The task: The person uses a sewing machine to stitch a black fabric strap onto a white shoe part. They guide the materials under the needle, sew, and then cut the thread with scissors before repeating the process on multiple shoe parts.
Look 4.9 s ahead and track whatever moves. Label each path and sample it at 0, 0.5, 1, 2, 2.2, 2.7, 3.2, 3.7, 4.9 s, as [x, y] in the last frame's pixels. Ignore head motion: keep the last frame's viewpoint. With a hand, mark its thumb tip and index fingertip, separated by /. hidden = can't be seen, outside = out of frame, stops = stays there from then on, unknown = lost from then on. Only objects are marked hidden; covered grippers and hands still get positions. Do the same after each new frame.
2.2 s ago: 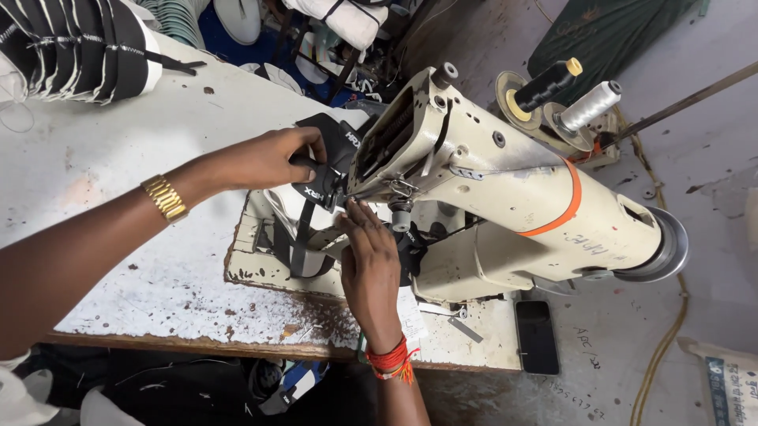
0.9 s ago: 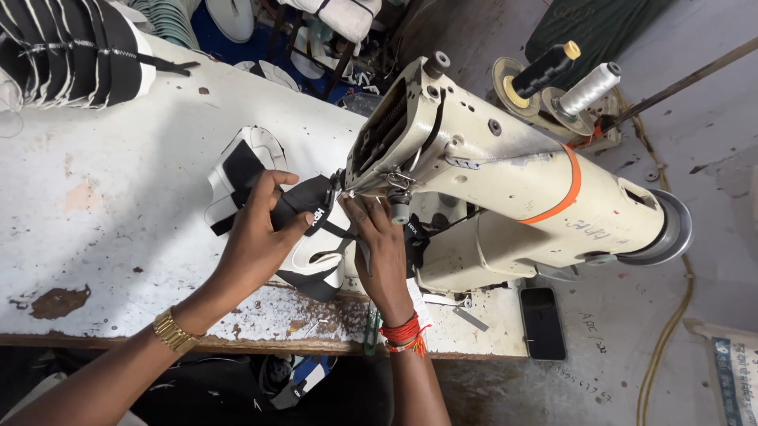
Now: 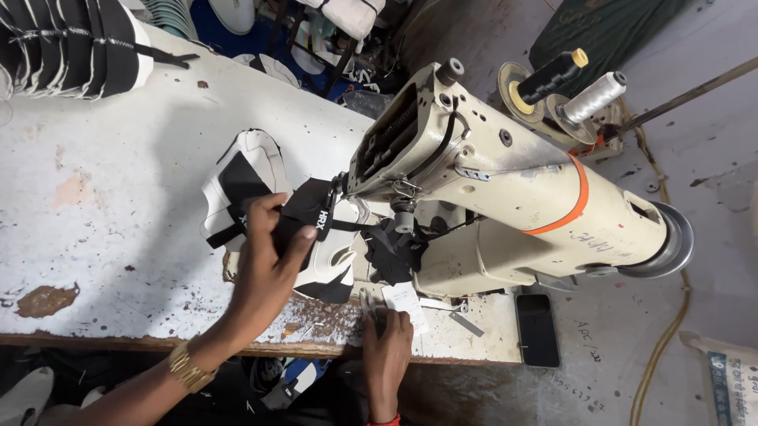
black and white shoe upper: [243, 183] [236, 191] [250, 230] [258, 217] [265, 157] [260, 80] hidden hidden hidden
black and white shoe upper: [320, 243] [327, 244] [327, 244] [327, 244] [327, 244] [347, 239] [343, 243] [331, 247] [339, 244]
green thread snips: [371, 312] [383, 315] [330, 305] [300, 268] [292, 279] [352, 299] [369, 309] stops
left hand: [309, 233]/[285, 199] [245, 237]/[236, 219] [252, 259]/[243, 226] [253, 261]/[232, 221] [247, 239]/[244, 208] [326, 227]/[309, 190] [329, 251]/[335, 209] [331, 229]/[334, 212] [332, 223]/[334, 207]
right hand: [369, 319]/[382, 318] [383, 322]/[385, 316] [331, 315]/[346, 296] [299, 283]/[307, 275] [294, 300]/[306, 279] [354, 310]/[364, 289] [396, 242]/[382, 235] [350, 243]/[349, 235] [358, 228]/[360, 221]

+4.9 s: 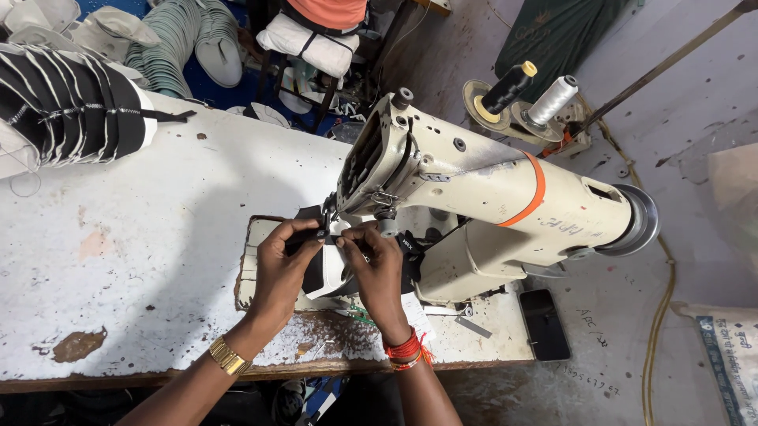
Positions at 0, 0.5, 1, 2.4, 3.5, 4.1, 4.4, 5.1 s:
black and white shoe upper: [327, 258] [333, 258] [332, 259] [325, 255] [315, 248] [312, 245] [316, 239] [310, 237]
left hand: [320, 241]/[320, 226] [321, 243]/[321, 230] [321, 243]/[321, 230] [320, 242]/[318, 229] [308, 233]/[310, 231] [306, 223]/[301, 218] [305, 220]/[302, 214] [305, 210]/[301, 206]
right hand: [344, 243]/[345, 237] [372, 228]/[362, 225] [356, 235]/[356, 227] [341, 240]/[346, 229] [330, 238]/[335, 220] [331, 226]/[331, 219] [337, 233]/[344, 225] [324, 258]/[323, 239]

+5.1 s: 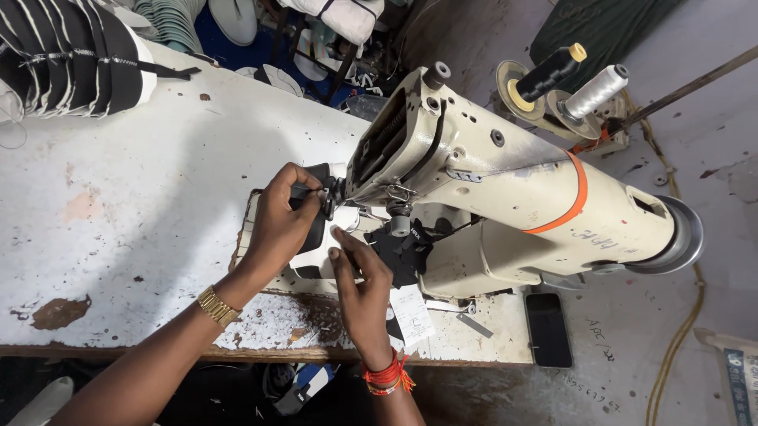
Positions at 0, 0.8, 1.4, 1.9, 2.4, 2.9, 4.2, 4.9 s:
black and white shoe upper: [322, 225] [322, 225] [306, 224] [304, 233] [303, 238] [308, 239] [325, 213] [326, 201]
left hand: [319, 196]/[315, 191] [319, 190]/[312, 190] [311, 263]/[312, 259] [300, 214]/[293, 194] [292, 227]/[285, 208] [296, 236]/[287, 212] [315, 189]/[315, 177] [314, 179]/[326, 163]
right hand: [337, 251]/[337, 230] [344, 248]/[340, 221] [354, 262]/[357, 231] [343, 256]/[341, 231] [345, 254]/[338, 230] [353, 249]/[345, 221] [355, 259]/[353, 220] [354, 255]/[356, 213]

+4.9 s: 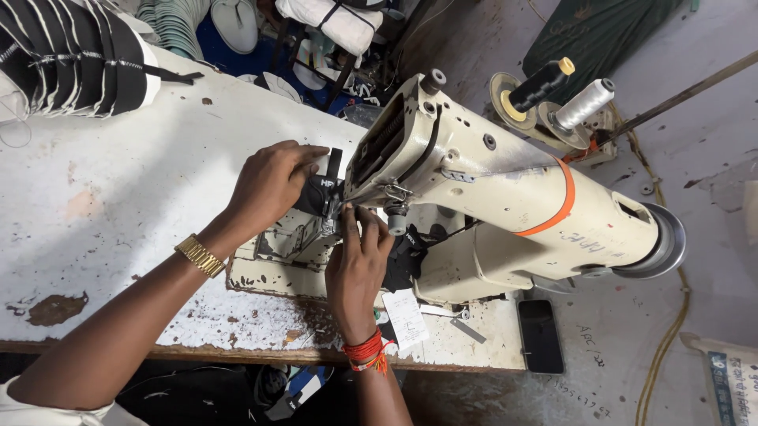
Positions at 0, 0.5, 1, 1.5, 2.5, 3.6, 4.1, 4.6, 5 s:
black and white shoe upper: [322, 192] [309, 169] stops
black and white shoe upper: hidden hidden hidden outside [247, 258] [254, 259] [259, 279] stops
black HRX logo fabric patch: hidden hidden hidden hidden hidden [393, 227] [327, 301] [268, 321] [262, 321]
left hand: [310, 171]/[322, 156] [234, 154]/[200, 106] [39, 23]/[21, 38] [25, 46]/[20, 32] [246, 333]/[245, 304] [254, 306]/[250, 282] [273, 296]/[268, 279] [260, 273]/[260, 274] [273, 301]/[270, 274]
right hand: [348, 247]/[351, 204] [306, 296]/[328, 264] [309, 315]/[321, 277] [312, 312]/[319, 281] [268, 320]/[278, 306] [401, 245]/[399, 236] [346, 306]/[348, 290] [287, 323]/[289, 307] [283, 322]/[289, 306]

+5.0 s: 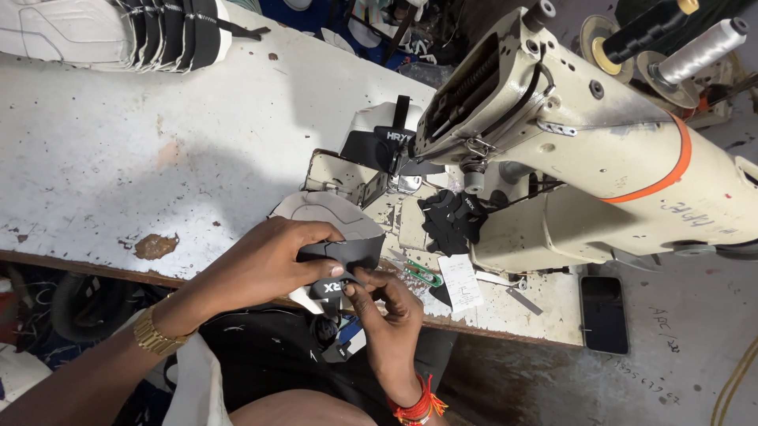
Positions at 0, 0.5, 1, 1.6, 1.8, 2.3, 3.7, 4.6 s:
black and white shoe upper: [334, 243] [334, 242] [340, 289] [351, 285] [357, 277] [385, 215] [384, 188] [378, 182]
black HRX logo fabric patch: [332, 288] [333, 287] [339, 305] [354, 299] [358, 292] [397, 211] [404, 177] [391, 170]
left hand: [346, 270]/[341, 242] [342, 269]/[343, 241] [346, 291]/[358, 275] [361, 285]/[358, 248] [360, 275]/[362, 235] [382, 195]/[384, 187] [382, 171]/[397, 157] [387, 155]/[397, 149]
right hand: [350, 290]/[355, 275] [350, 290]/[355, 278] [368, 323]/[358, 285] [378, 319]/[362, 300] [382, 318]/[365, 295] [423, 254]/[400, 218] [429, 228]/[410, 191] [387, 227]/[397, 178]

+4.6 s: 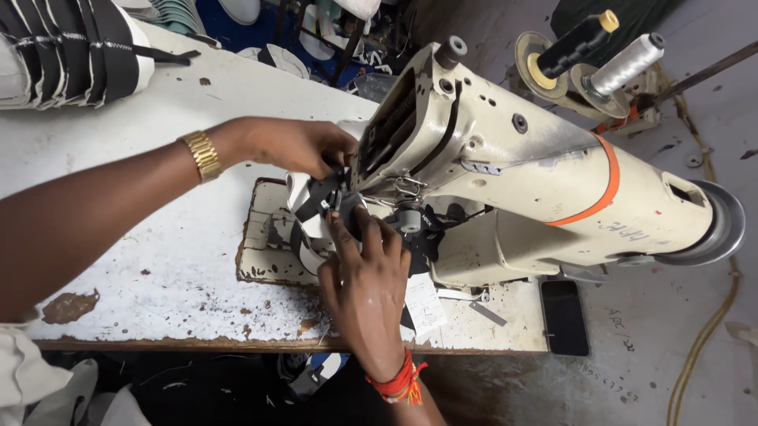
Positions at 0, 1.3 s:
black HRX logo fabric patch: [332, 201] [318, 194]
right hand: [330, 264]/[334, 213] [328, 247]/[334, 220]

